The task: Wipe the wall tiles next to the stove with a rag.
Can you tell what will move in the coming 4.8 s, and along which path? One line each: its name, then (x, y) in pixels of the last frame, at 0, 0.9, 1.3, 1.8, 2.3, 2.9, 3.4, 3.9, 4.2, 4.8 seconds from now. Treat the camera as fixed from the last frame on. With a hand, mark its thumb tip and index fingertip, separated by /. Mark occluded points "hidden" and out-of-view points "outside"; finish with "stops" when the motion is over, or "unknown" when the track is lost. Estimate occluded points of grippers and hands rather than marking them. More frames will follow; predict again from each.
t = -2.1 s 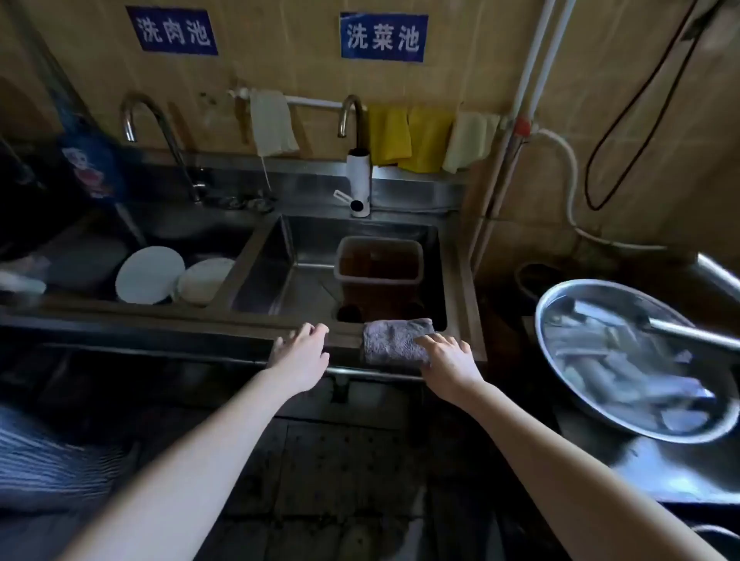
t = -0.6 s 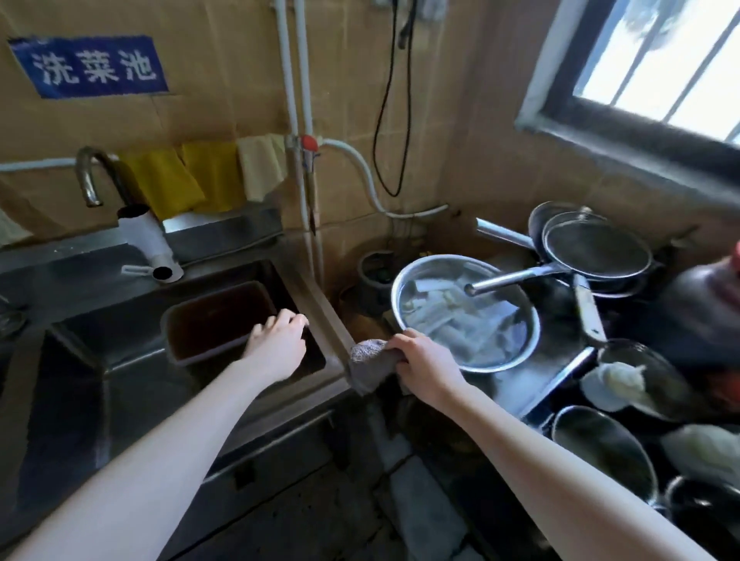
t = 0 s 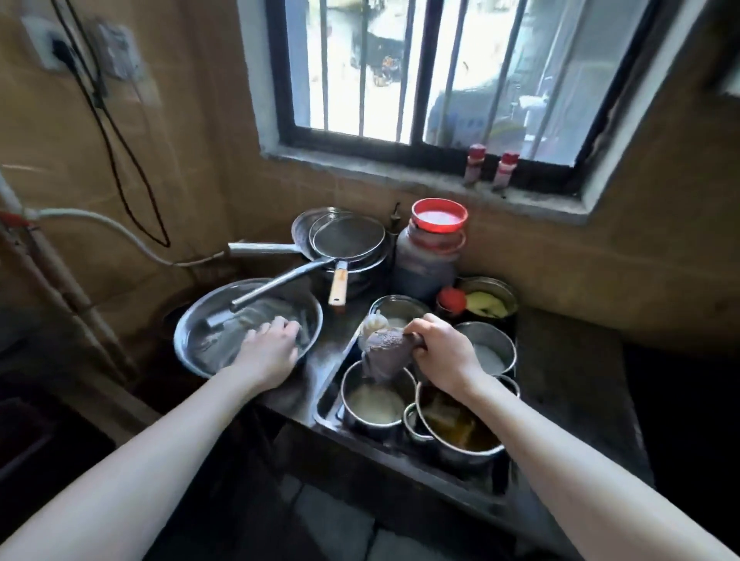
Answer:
gray cleaning rag: (387, 352) (682, 425) outside outside outside outside outside outside outside outside
left hand: (295, 344)/(295, 332) (564, 364)/(567, 349) (678, 379)/(685, 362) outside outside outside outside outside outside outside
right hand: (419, 348)/(402, 333) (728, 449)/(707, 421) outside outside outside outside unknown

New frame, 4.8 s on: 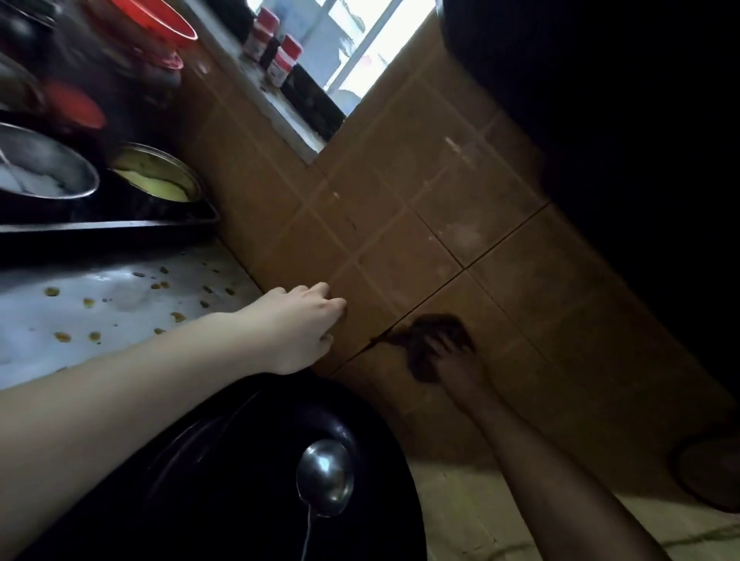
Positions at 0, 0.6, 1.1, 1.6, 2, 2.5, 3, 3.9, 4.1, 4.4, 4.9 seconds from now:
gray cleaning rag: (435, 344) (424, 256) (429, 365) (549, 354) (523, 460) (607, 440) (599, 456) (533, 521) (513, 539) outside (503, 511)
left hand: (338, 331)/(336, 313) (340, 339)/(340, 318) (348, 363)/(354, 347) (415, 422)/(414, 394) (452, 486)/(453, 462) (459, 508)/(463, 488) (479, 530)/(481, 503) outside outside outside outside
right hand: (435, 365)/(421, 349) (410, 290)/(401, 264) (448, 422)/(431, 396) (537, 397)/(531, 360) (537, 490)/(509, 456) (604, 485)/(593, 444) (596, 492)/(583, 451) outside/(521, 518) outside/(503, 534) outside (512, 544)/(493, 505)

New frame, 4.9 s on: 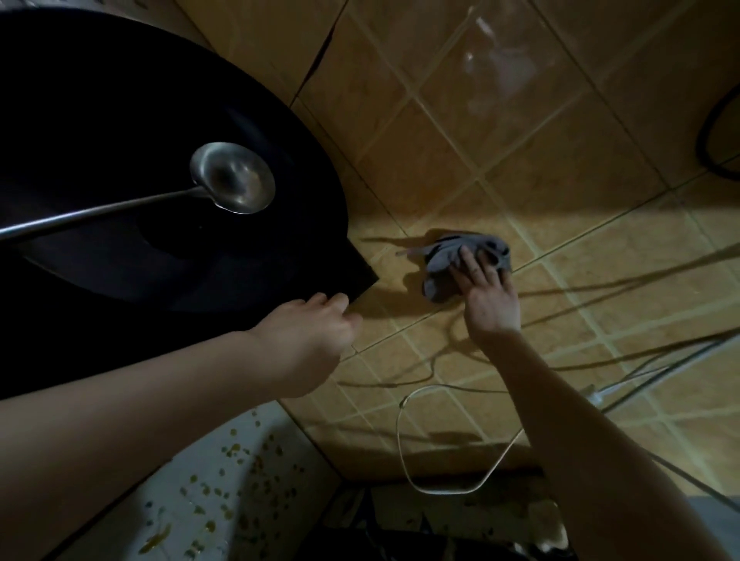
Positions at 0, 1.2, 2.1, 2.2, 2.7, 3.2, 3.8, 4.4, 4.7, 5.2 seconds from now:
gray cleaning rag: (464, 264) (486, 163) outside outside (431, 105) (410, 104) outside outside outside outside
left hand: (329, 335)/(353, 323) (302, 124)/(322, 102) outside outside outside outside outside outside outside outside
right hand: (470, 295)/(453, 258) (497, 193)/(467, 167) (561, 1)/outside outside (433, 135)/(414, 116) (416, 123)/(396, 104) outside (414, 23)/outside outside outside

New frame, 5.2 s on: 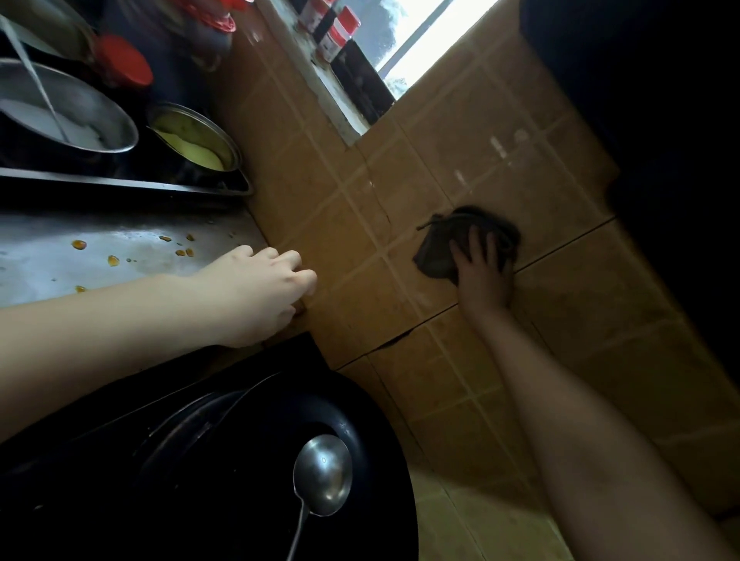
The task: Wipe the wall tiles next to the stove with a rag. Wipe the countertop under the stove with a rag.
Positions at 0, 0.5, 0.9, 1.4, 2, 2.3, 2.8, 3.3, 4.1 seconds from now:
gray cleaning rag: (465, 243) (431, 352) (539, 386) (538, 533) outside outside outside outside outside
left hand: (310, 298)/(319, 276) (308, 311)/(321, 290) (377, 398)/(394, 371) outside/(462, 528) outside outside outside outside outside
right hand: (453, 273)/(454, 240) (435, 370)/(421, 346) (545, 413)/(532, 378) (575, 548)/(558, 507) outside outside outside outside outside

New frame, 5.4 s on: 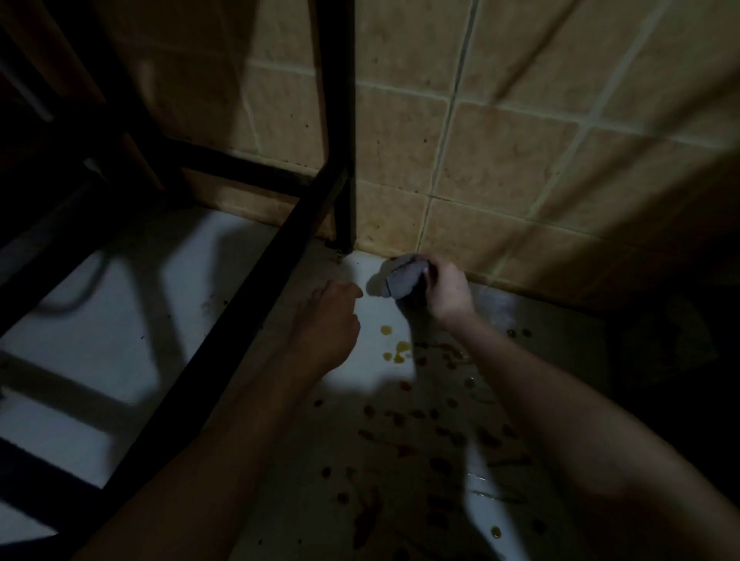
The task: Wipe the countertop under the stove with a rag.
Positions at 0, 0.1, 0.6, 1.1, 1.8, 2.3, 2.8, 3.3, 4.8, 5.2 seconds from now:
gray cleaning rag: (406, 280) (391, 285) (401, 293) (505, 324) (456, 332) (380, 345) (483, 372) (522, 417) (385, 420) (505, 411)
left hand: (352, 314)/(359, 293) (352, 320)/(357, 300) (346, 332)/(350, 314) (378, 350)/(383, 332) (351, 375)/(360, 360) (340, 378)/(342, 362) (350, 398)/(359, 376) (340, 414)/(350, 391) (301, 465)/(313, 433) (312, 440)/(313, 424)
right hand: (426, 267)/(414, 259) (412, 282)/(401, 268) (405, 310)/(395, 286) (504, 335)/(495, 317) (456, 338)/(452, 330) (386, 363)/(372, 346) (490, 385)/(480, 367) (524, 434)/(511, 409) (397, 439)/(384, 424) (514, 427)/(500, 406)

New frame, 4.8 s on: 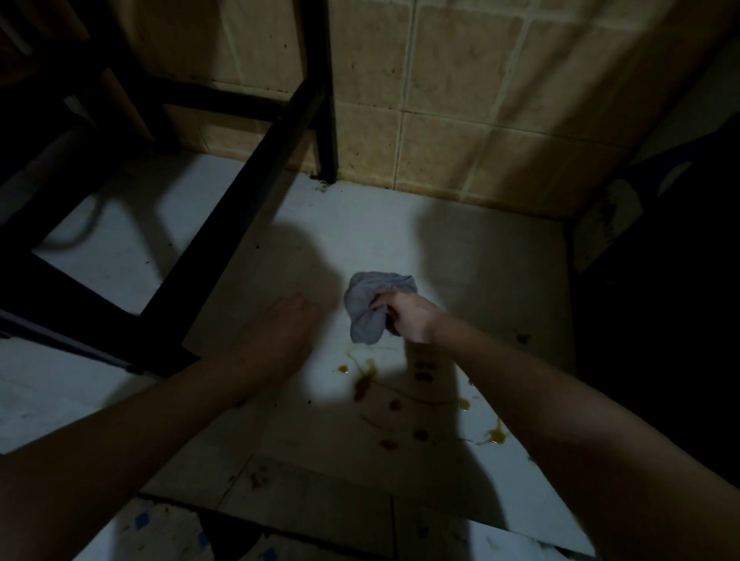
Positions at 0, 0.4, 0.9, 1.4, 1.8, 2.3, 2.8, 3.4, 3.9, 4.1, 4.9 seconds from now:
gray cleaning rag: (376, 303) (478, 291) (356, 294) (362, 326) (479, 324) (475, 360) (378, 368) (439, 409) (514, 439) (491, 450) (345, 410)
left hand: (306, 327)/(315, 307) (314, 311)/(313, 302) (296, 310)/(298, 301) (289, 325)/(293, 314) (325, 327)/(326, 314) (342, 346)/(348, 325) (299, 363)/(308, 345) (348, 372)/(354, 350) (373, 392)/(384, 374) (370, 392)/(380, 374) (271, 428)/(283, 405)
right hand: (387, 316)/(375, 309) (486, 301)/(474, 289) (357, 308)/(348, 295) (373, 337)/(357, 328) (484, 335)/(477, 336) (477, 372)/(468, 359) (388, 382)/(374, 370) (441, 422)/(429, 400) (515, 461)/(507, 428) (486, 476)/(477, 443) (337, 428)/(323, 399)

